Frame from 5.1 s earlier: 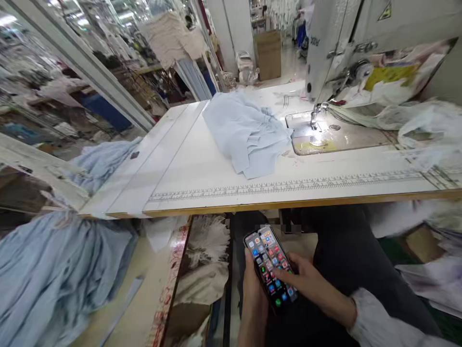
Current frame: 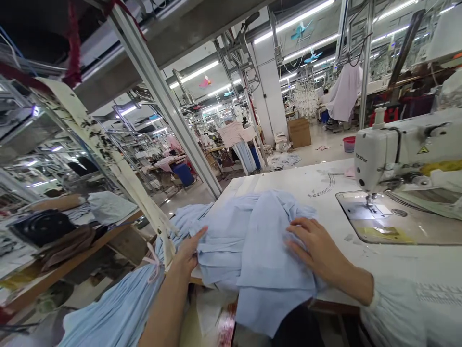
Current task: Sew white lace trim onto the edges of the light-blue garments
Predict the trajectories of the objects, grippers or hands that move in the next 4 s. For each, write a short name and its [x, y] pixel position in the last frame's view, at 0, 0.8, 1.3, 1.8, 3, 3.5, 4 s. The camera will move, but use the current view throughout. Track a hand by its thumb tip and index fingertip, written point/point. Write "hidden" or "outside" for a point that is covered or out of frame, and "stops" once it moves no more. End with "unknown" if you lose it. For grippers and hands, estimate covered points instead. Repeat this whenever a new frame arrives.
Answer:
stack of light-blue garments: [253, 251] [259, 234] [252, 244] [253, 245] [260, 235] [249, 235] [259, 241]
left hand: [205, 225]/[208, 226] [201, 234]/[196, 235] [206, 237]/[198, 244] [195, 235]/[195, 235] [302, 253]/[303, 232] [258, 228]/[262, 219] [290, 247]/[278, 227]
right hand: [286, 241]/[282, 234] [305, 204]/[307, 204] [281, 220]/[281, 214] [307, 277]/[291, 224] [326, 222]/[322, 221] [312, 209]/[308, 213] [302, 210]/[297, 213]

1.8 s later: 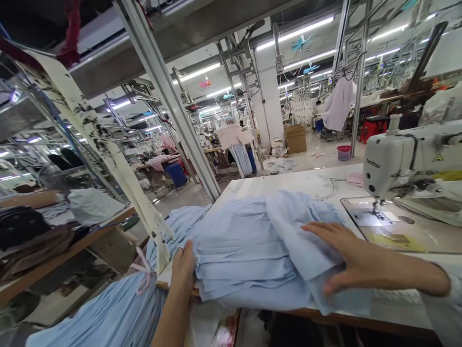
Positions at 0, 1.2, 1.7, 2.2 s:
stack of light-blue garments: [260, 251] [270, 240] [260, 240] [271, 247]
left hand: [195, 238]/[193, 239] [317, 260]/[316, 237] [272, 232]/[273, 222] [307, 253]/[291, 232]
right hand: [326, 287]/[303, 228] [341, 227]/[335, 226] [325, 213]/[320, 217] [316, 214]/[309, 217]

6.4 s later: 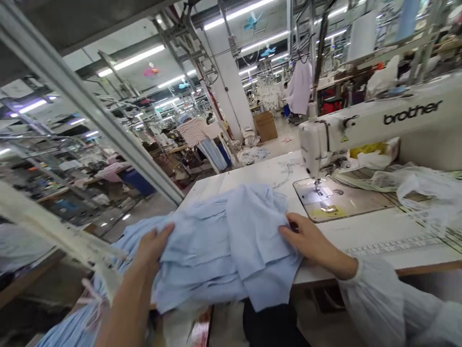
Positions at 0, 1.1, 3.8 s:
stack of light-blue garments: [227, 246] [228, 248] [234, 231]
left hand: [177, 217]/[175, 223] [269, 214]/[267, 211] [213, 164]/[217, 168]
right hand: [275, 225]/[277, 226] [281, 223]/[280, 223] [291, 238]/[278, 232]

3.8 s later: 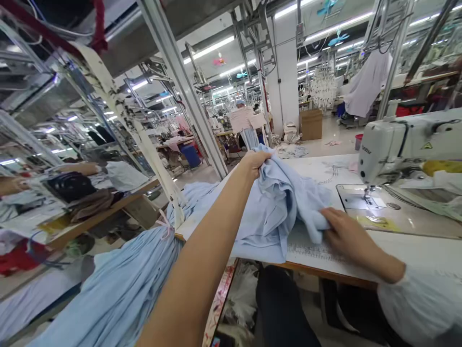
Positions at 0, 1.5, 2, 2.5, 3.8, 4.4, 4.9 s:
stack of light-blue garments: [274, 205] [275, 213] [265, 217] [259, 213] [257, 209] [260, 206] [254, 208]
right hand: [327, 228]/[313, 219] [334, 232]/[319, 220] [324, 229]/[310, 221] [321, 212]/[310, 208] [320, 209]/[310, 206] [315, 247]/[305, 225] [316, 251]/[305, 228]

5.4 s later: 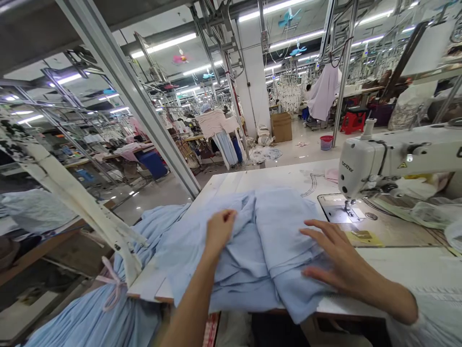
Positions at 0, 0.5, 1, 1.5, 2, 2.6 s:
stack of light-blue garments: [245, 251] [241, 241] [240, 240] [241, 241] [251, 242] [254, 241]
left hand: [239, 214]/[235, 211] [226, 246]/[223, 237] [211, 239]/[198, 238] [182, 230]/[172, 236] [233, 229]/[230, 216] [248, 232]/[244, 223]
right hand: [310, 264]/[306, 235] [317, 230]/[312, 235] [335, 230]/[323, 229] [326, 220]/[328, 228] [320, 241]/[313, 244] [304, 265]/[297, 247]

